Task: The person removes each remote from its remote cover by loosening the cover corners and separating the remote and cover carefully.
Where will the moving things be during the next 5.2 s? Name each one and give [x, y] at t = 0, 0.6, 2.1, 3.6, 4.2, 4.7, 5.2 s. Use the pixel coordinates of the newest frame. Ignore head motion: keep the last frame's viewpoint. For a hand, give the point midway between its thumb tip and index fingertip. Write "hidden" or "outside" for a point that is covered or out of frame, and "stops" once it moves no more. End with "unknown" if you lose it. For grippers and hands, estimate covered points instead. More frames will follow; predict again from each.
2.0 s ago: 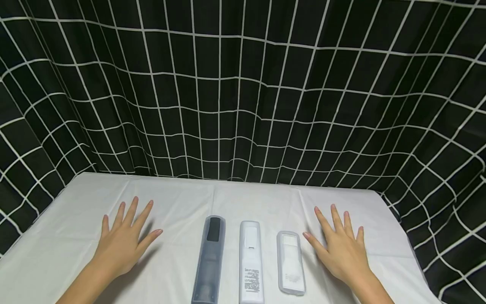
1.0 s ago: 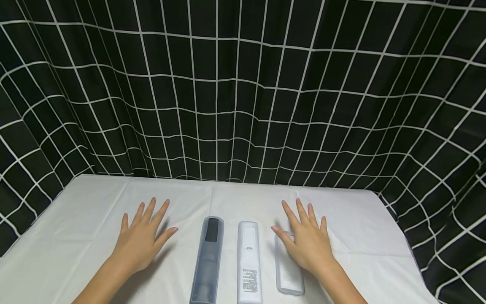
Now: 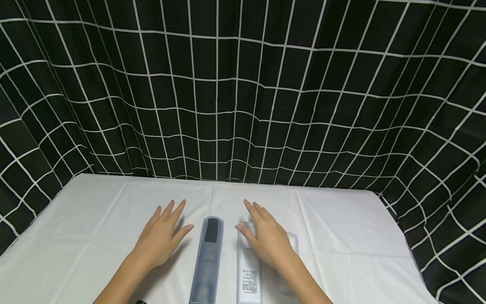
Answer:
left hand: [204, 207] [212, 208] [219, 216] [218, 209] [218, 205] stops
right hand: [252, 207] [241, 210] [232, 218] [234, 212] [234, 208] stops

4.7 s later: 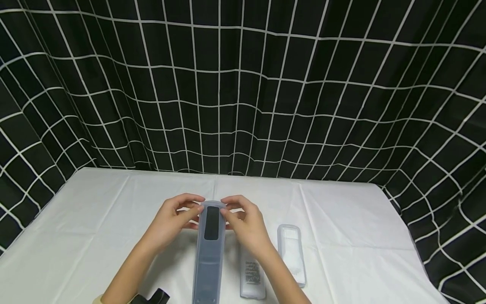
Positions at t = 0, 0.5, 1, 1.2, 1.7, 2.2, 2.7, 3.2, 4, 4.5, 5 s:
black remote control: [210, 253] [212, 248] [213, 244] [214, 241] [215, 239] [214, 240] stops
long translucent silicone remote cover: [210, 254] [212, 250] [213, 246] [214, 244] [215, 242] [214, 244] [214, 245] stops

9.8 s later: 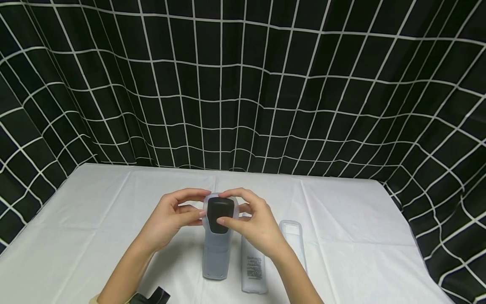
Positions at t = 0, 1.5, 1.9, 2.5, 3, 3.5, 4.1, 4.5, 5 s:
black remote control: [218, 236] [224, 235] [227, 234] [222, 223] [221, 214] [220, 211] [215, 211] [216, 213] [219, 220]
long translucent silicone remote cover: [218, 239] [223, 237] [225, 236] [218, 226] [216, 216] [215, 213] [209, 213] [211, 215] [213, 221]
left hand: [221, 199] [227, 201] [229, 206] [230, 206] [229, 209] [228, 210] [222, 210] [223, 212] [225, 216]
right hand: [232, 203] [236, 203] [240, 201] [247, 193] [254, 187] [255, 187] [252, 194] [253, 198] [255, 206]

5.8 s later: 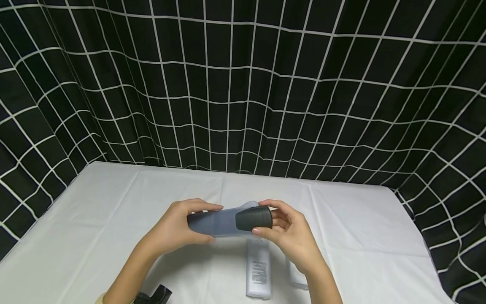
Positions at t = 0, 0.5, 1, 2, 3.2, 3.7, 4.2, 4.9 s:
black remote control: [226, 222] [230, 220] [232, 217] [234, 216] [237, 216] stops
left hand: [231, 218] [227, 218] [222, 214] [219, 212] [216, 212] stops
right hand: [265, 211] [271, 210] [273, 211] [277, 211] [280, 210] stops

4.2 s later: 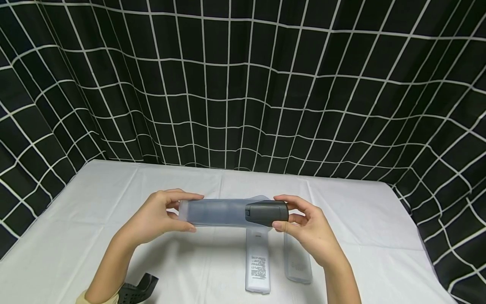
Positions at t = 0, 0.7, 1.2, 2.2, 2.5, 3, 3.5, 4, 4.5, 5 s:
black remote control: [238, 212] [240, 212] [241, 212] [245, 211] [246, 211] stops
left hand: [214, 208] [213, 208] [212, 208] [209, 206] [208, 205] [207, 205] [209, 205] [214, 196] [212, 193] [209, 196]
right hand: [281, 207] [282, 207] [283, 206] [287, 206] [287, 205] [288, 205] [290, 205] [291, 202] [291, 199] [291, 198]

